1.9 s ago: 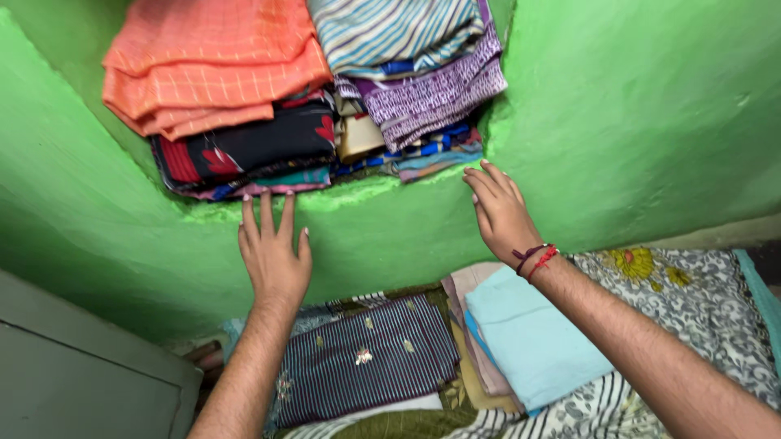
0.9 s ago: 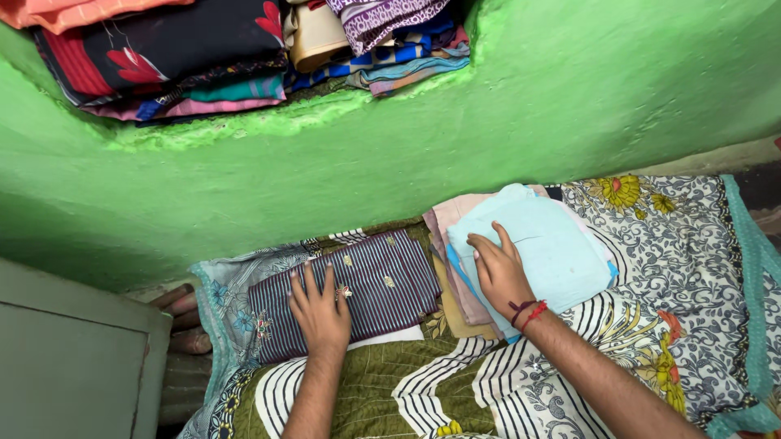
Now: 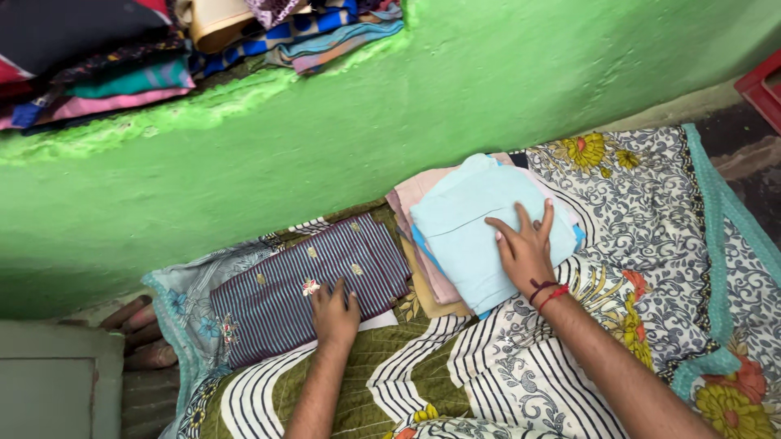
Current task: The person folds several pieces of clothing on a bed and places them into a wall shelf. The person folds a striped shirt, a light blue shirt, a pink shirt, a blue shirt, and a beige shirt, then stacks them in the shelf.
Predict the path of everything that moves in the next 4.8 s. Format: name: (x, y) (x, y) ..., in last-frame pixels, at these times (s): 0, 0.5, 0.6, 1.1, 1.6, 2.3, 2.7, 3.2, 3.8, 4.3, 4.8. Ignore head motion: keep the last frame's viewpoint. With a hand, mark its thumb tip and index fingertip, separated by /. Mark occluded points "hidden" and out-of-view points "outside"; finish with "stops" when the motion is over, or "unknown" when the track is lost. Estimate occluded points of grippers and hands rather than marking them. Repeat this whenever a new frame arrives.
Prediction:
light blue folded shirt: (486, 232) (486, 232) (486, 232) (499, 227) (505, 226) (491, 231) (488, 228) (492, 221) (491, 223) (492, 223) (473, 230)
left hand: (353, 295)/(340, 280) (439, 279)/(423, 263) (458, 265)/(439, 252) (460, 272)/(441, 254) (487, 261)/(451, 241) (455, 257)/(422, 234) (453, 256)/(427, 230) (464, 232)/(440, 200) (472, 258)/(433, 233) (428, 280)/(408, 259) (419, 262)/(401, 259)
right hand: (501, 237)/(489, 223) (529, 239)/(544, 210) (529, 237)/(544, 207) (531, 238)/(546, 208) (533, 238)/(549, 209) (520, 249)/(532, 219) (541, 246)/(540, 229) (530, 269)/(507, 267) (529, 229)/(515, 222) (498, 236)/(504, 210) (518, 231)/(497, 209)

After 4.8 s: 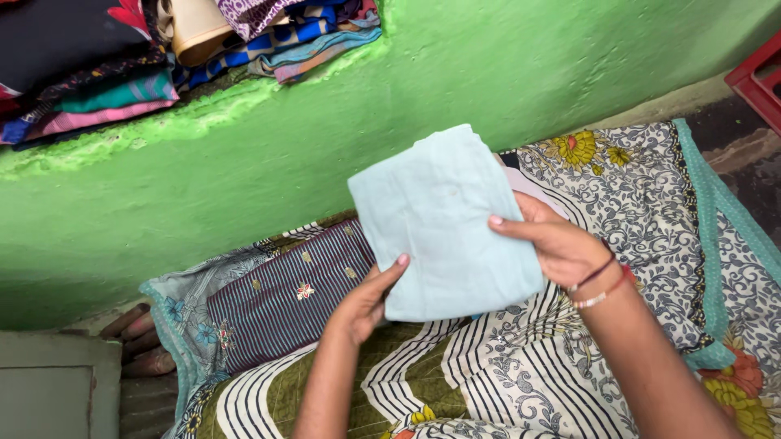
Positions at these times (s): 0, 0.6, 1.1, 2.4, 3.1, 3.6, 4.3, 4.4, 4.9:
light blue folded shirt: (445, 227) (470, 252) (472, 249) (451, 231) (393, 210) (338, 166) (230, 40) outside outside
left hand: (404, 261)/(388, 259) (433, 275)/(415, 235) (436, 272)/(443, 251) (413, 263)/(422, 235) (338, 265)/(361, 227) (275, 243)/(300, 193) (169, 178)/(188, 99) (133, 153)/(149, 67) outside
right hand: (497, 227)/(477, 206) (522, 233)/(512, 222) (533, 231)/(512, 216) (503, 243)/(483, 227) (462, 220)/(435, 202) (430, 176)/(399, 158) (390, 80)/(342, 49) (375, 51)/(322, 17) outside

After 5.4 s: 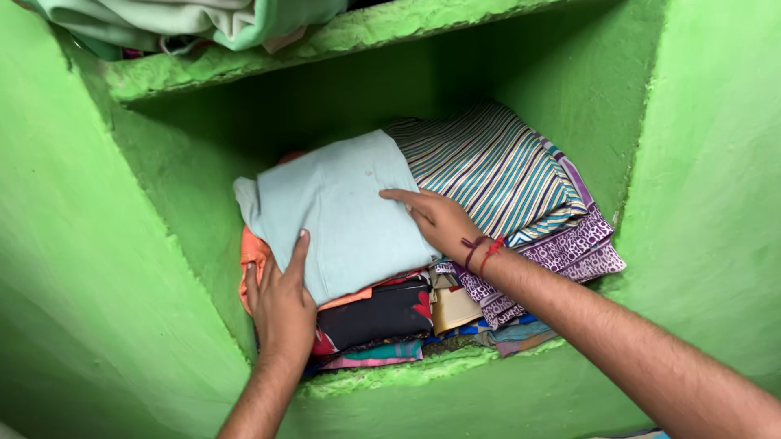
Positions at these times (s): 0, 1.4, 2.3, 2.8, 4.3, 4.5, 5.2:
light blue folded shirt: (342, 213) (322, 188) (325, 188) (325, 188) (325, 188) (325, 188) hidden
left hand: (293, 286)/(301, 237) (332, 236)/(307, 205) (311, 245)/(298, 219) (308, 250)/(293, 222) outside/(388, 421) outside/(416, 422) outside
right hand: (408, 212)/(385, 196) (423, 205)/(404, 204) (472, 265)/(466, 227) (481, 263)/(479, 221) (628, 438)/(615, 412) outside/(628, 432) outside

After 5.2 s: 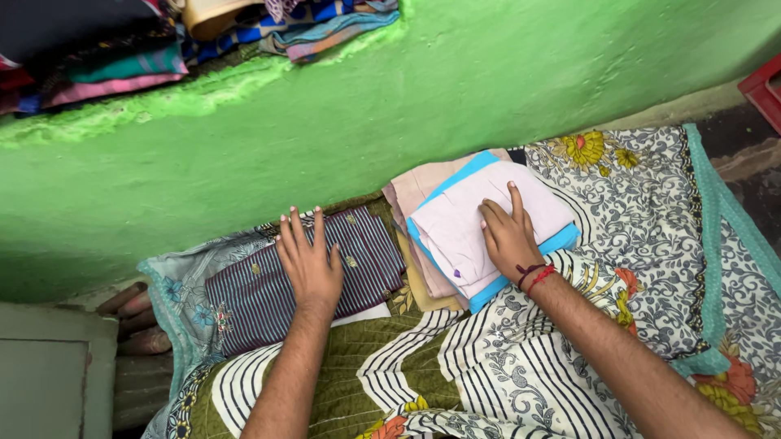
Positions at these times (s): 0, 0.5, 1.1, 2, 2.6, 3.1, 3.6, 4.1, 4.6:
pale pink folded shirt: (488, 222) (488, 222) (488, 222) (476, 216) (473, 228) (481, 222) (484, 221) (473, 236) (475, 235)
left hand: (334, 248)/(316, 209) (378, 264)/(363, 230) (387, 275)/(376, 241) (438, 238)/(419, 229) (436, 263)/(415, 236) (456, 250)/(432, 216) (469, 269)/(426, 233) (417, 275)/(406, 249) (441, 253)/(441, 218)
right hand: (485, 225)/(481, 208) (452, 273)/(463, 232) (466, 263)/(457, 231) (456, 265)/(443, 237) (518, 260)/(516, 247) (529, 241)/(502, 238) (510, 221)/(514, 201) (500, 231)/(498, 220) (507, 237)/(501, 229)

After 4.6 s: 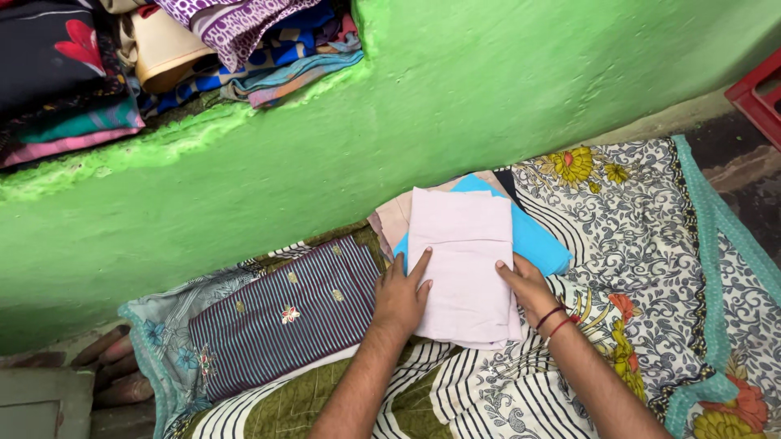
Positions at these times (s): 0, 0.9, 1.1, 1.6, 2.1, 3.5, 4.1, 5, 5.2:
pale pink folded shirt: (463, 266) (456, 265) (456, 259) (458, 261) (452, 258) (373, 198) (317, 167) outside outside
left hand: (429, 285)/(428, 249) (428, 298)/(421, 256) (429, 297)/(419, 253) (439, 287)/(434, 254) (425, 283)/(428, 256) (312, 262)/(321, 215) (241, 252)/(245, 191) (80, 35)/outside outside
right hand: (497, 264)/(492, 255) (500, 251)/(490, 243) (514, 250)/(498, 241) (495, 264)/(477, 253) (493, 265)/(477, 250) (434, 215)/(410, 192) (394, 183)/(362, 158) outside outside

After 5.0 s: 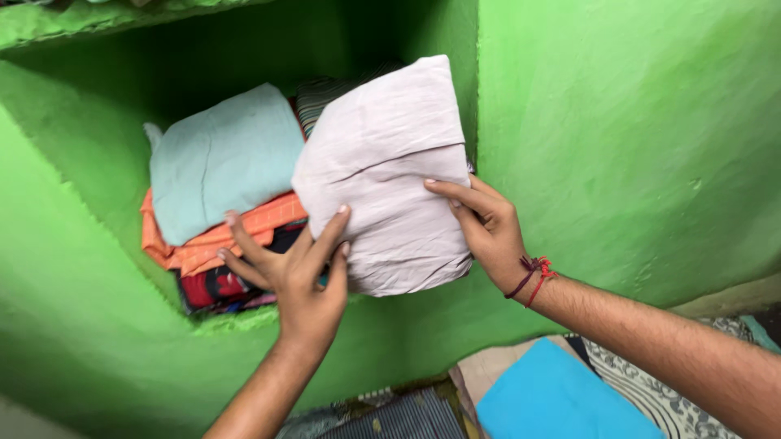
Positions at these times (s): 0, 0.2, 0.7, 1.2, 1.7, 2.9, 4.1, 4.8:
pale pink folded shirt: (388, 180) (373, 150) (370, 148) (376, 153) (377, 141) (377, 126) (370, 117) (367, 103)
left hand: (347, 245)/(349, 211) (330, 208)/(328, 174) (336, 189)/(330, 156) (341, 203)/(335, 170) (333, 207)/(320, 177) stops
right hand: (451, 203)/(429, 184) (440, 173)/(420, 156) (418, 152)/(406, 144) (413, 193)/(402, 168) (389, 203)/(369, 171) (383, 199)/(381, 151) (395, 168)/(382, 120) (387, 137)/(378, 96)

